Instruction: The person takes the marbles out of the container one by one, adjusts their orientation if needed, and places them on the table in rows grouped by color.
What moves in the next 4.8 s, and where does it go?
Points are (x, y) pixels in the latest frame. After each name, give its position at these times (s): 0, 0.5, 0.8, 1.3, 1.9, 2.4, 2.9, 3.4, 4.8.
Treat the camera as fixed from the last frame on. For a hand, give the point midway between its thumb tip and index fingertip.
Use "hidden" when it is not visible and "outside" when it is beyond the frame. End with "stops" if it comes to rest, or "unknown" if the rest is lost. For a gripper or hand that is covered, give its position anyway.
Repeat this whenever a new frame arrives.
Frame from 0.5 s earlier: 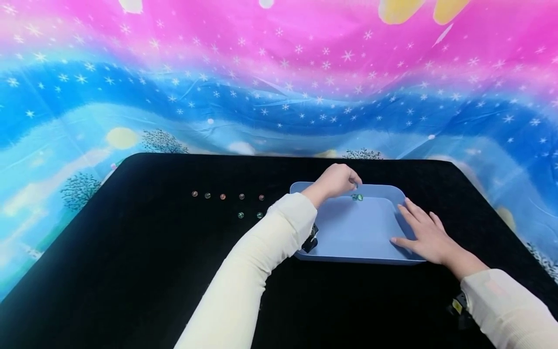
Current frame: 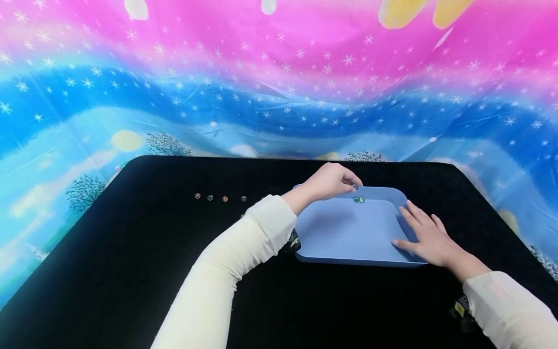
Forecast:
green glass marble: (356, 188) (341, 192) (325, 195) (300, 198) (269, 199) (242, 204) (223, 214) stops
left hand: (363, 189) (347, 193) (332, 196) (305, 199) (274, 198) (246, 204) (228, 214) (226, 217) (225, 211)

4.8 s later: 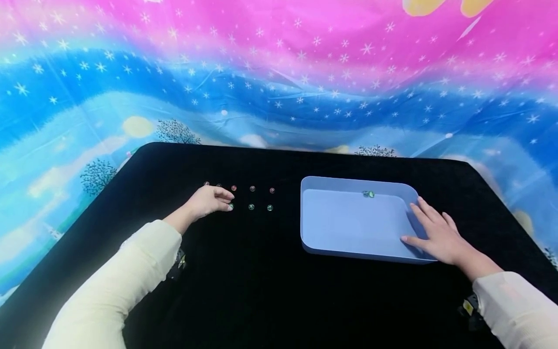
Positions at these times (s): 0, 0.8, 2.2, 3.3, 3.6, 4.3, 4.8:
left hand: (234, 202) (262, 188) (326, 179) (367, 168) (373, 170) (378, 184) (378, 190)

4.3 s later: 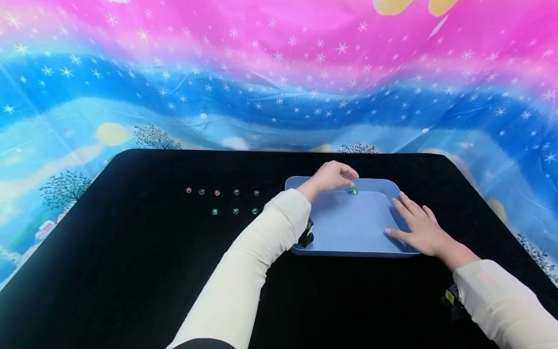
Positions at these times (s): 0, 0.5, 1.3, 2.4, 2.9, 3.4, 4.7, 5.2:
dark green glass marble: (350, 190) (350, 190) (350, 190) (352, 193) (351, 190) (355, 179) (301, 192) (270, 190)
left hand: (359, 182) (360, 188) (361, 192) (353, 195) (355, 189) (360, 181) (304, 192) (273, 190)

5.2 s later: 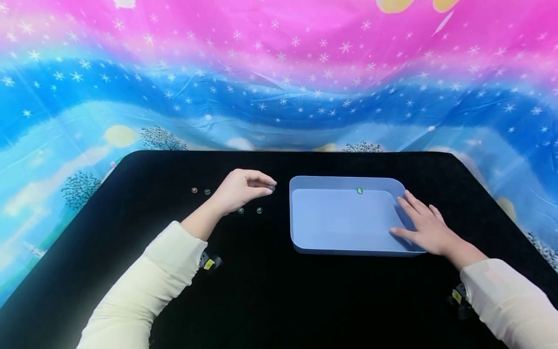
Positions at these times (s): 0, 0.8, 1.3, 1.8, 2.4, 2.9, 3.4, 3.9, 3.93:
dark green glass marble: (272, 188) (238, 190) (220, 193) (206, 200) (205, 208) stops
left hand: (275, 188) (240, 189) (220, 192) (209, 201) (208, 208) (208, 209) (208, 208) (205, 205) (205, 205)

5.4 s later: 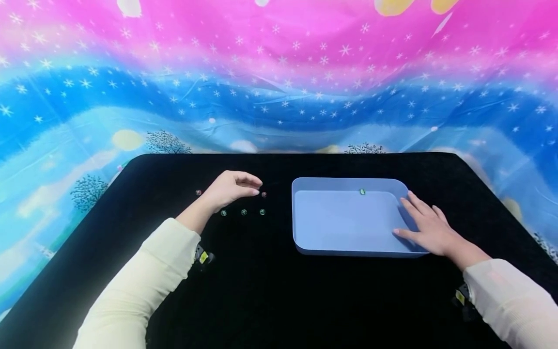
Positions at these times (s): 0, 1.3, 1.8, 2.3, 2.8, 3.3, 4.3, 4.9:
left hand: (262, 188) (314, 173) (329, 169) (350, 168) (367, 174) (372, 183) (374, 193) (367, 194)

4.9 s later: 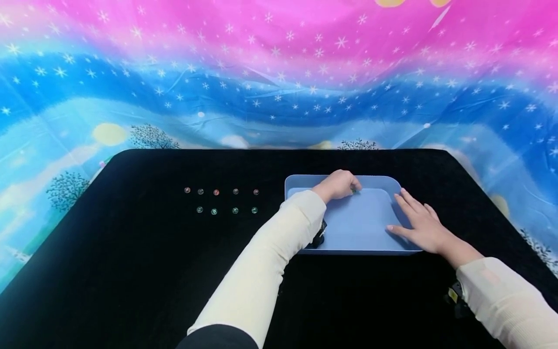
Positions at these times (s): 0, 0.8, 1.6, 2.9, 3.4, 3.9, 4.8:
bright green glass marble: (357, 190) (354, 189) (348, 177) (302, 181) (279, 188) (254, 190) (199, 197)
left hand: (361, 192) (360, 189) (354, 177) (307, 182) (283, 187) (256, 189) (203, 196)

